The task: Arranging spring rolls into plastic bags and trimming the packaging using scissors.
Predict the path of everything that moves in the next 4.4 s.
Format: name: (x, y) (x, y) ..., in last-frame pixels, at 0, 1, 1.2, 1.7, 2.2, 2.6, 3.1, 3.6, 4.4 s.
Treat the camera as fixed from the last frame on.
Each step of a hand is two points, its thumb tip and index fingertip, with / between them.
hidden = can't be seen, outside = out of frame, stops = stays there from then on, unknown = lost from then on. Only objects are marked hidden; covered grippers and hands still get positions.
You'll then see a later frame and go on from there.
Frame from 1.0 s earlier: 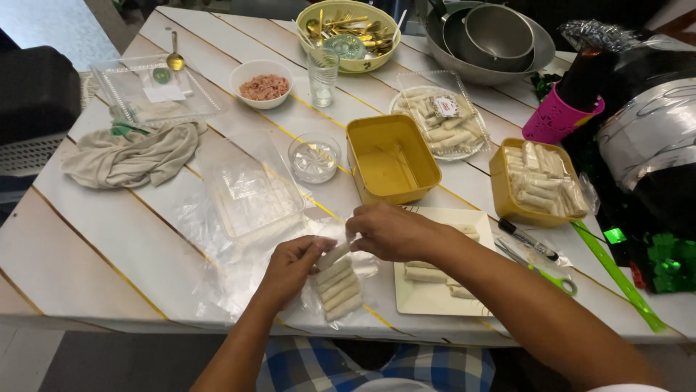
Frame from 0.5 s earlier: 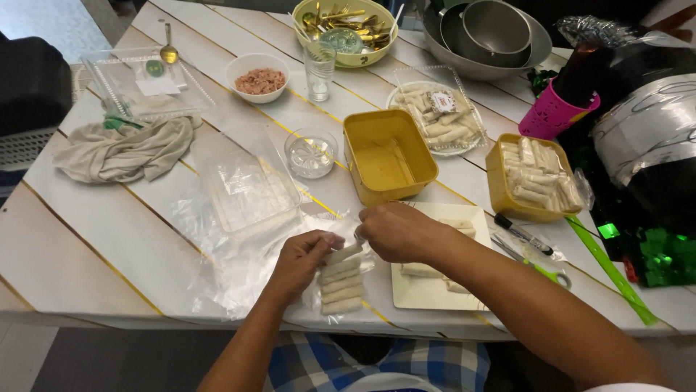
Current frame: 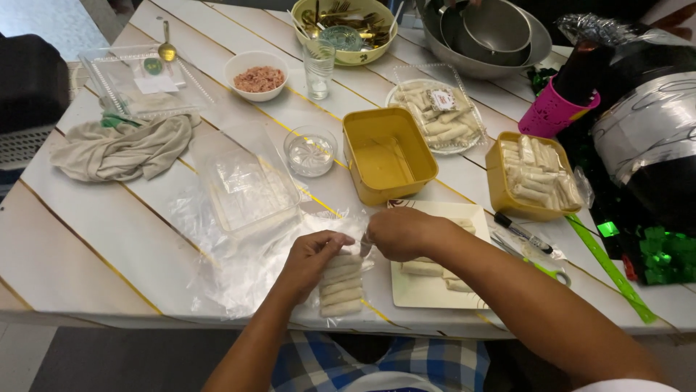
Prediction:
clear plastic bag of spring rolls: (341, 282) (343, 275) (342, 270) (342, 273) (340, 278) (350, 264) (362, 270) (363, 273) (360, 321)
single spring roll: (343, 258) (345, 253) (342, 249) (347, 247) (353, 253) (365, 238) hidden hidden hidden
left hand: (344, 234)/(353, 237) (342, 236)/(348, 240) (340, 232)/(345, 238) (342, 228)/(346, 232) (357, 234)/(360, 233) (302, 262)/(298, 234) (359, 300)/(339, 266) (362, 312)/(328, 274) (324, 323)/(353, 291)
right hand: (382, 240)/(381, 248) (383, 228)/(380, 225) (380, 222)/(378, 205) (340, 277)/(341, 237) (337, 268)/(338, 247) (360, 244)/(360, 236) (378, 235)/(393, 263) (390, 245)/(384, 237) (391, 254)/(376, 264)

